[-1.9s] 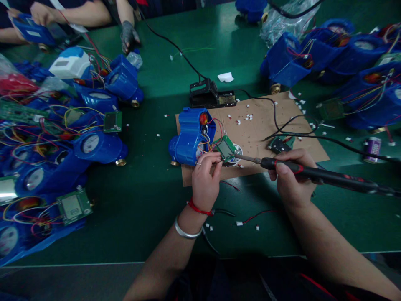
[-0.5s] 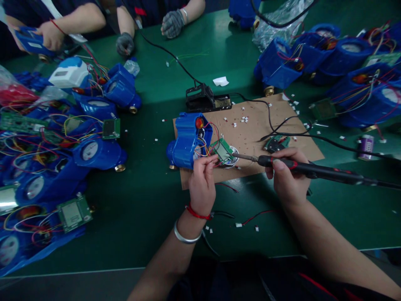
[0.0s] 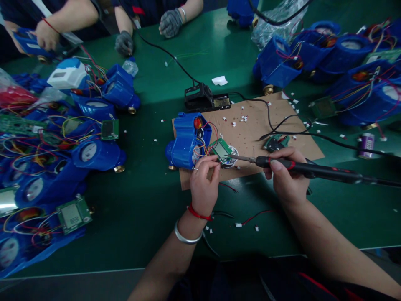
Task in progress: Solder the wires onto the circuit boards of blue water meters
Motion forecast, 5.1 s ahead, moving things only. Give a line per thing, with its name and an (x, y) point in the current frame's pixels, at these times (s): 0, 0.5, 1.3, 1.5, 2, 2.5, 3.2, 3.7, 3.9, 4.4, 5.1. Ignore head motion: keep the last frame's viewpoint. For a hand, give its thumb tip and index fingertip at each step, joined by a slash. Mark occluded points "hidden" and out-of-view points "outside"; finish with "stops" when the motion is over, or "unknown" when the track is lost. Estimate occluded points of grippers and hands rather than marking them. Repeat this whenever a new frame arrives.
soldering iron: (302, 169) (299, 168) (295, 167) (295, 168) (296, 167) (337, 167) (341, 179) (350, 177) (325, 164) (295, 161) (294, 162)
right hand: (270, 162)/(273, 160) (267, 164)/(269, 163) (263, 164)/(265, 163) (264, 163)/(266, 162) (263, 164)/(266, 163) (309, 158)/(312, 158) (308, 170)/(311, 167) (319, 167)/(322, 166) (302, 161)/(302, 159) (266, 160)/(267, 159) (265, 160)/(266, 159)

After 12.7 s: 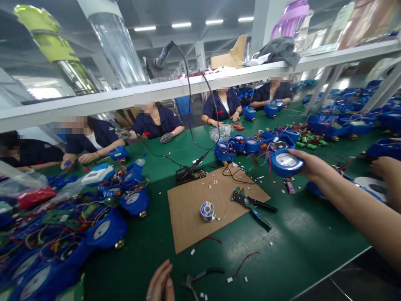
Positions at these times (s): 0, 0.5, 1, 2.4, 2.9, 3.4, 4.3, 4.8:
blue water meter with circuit board: (285, 162) (214, 228) (141, 277) (153, 257) (158, 248) (161, 246) (160, 243) (163, 239)

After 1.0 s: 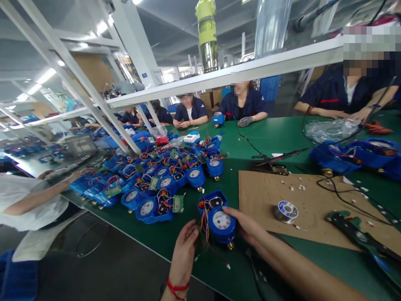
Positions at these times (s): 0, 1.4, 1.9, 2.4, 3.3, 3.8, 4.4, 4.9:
blue water meter with circuit board: (217, 217) (227, 211) (232, 208) (236, 208) (235, 205) (238, 204) (255, 200) (236, 194)
left hand: (198, 227)/(196, 219) (221, 203)/(202, 198) (232, 202)/(221, 191) unknown

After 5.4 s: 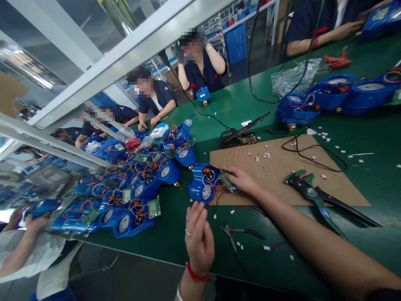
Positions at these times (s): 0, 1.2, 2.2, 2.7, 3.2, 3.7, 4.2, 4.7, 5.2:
soldering iron: (251, 125) (257, 125) (291, 197) (288, 198) (285, 197) (286, 198) (285, 197) (284, 197) (298, 183)
left hand: (207, 223)/(206, 208) (224, 195)/(228, 192) (225, 195)/(228, 193) (225, 195)/(227, 193) (225, 195)/(228, 193) (225, 195)/(228, 194) (225, 195)/(228, 195) (225, 195)/(227, 195) (252, 216)/(256, 211)
right hand: (226, 175)/(219, 169) (241, 129)/(240, 134) (253, 199)/(254, 191) (252, 197)/(252, 192) (252, 197)/(251, 193) (254, 197)/(253, 192) (253, 196)/(253, 192) (255, 196)/(255, 191) (267, 178)/(269, 174)

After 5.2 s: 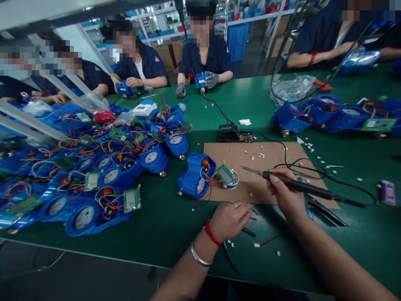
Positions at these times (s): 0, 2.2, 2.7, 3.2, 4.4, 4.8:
soldering iron: (296, 185) (254, 122) stops
green and black wire stripper: (310, 203) (310, 203) (308, 197) (334, 220) (288, 200) (293, 234)
right hand: (271, 177)/(271, 173) (261, 211)/(255, 199) (311, 224)/(320, 197) (350, 266)/(314, 221) (277, 220)/(270, 218) (309, 265)/(284, 260)

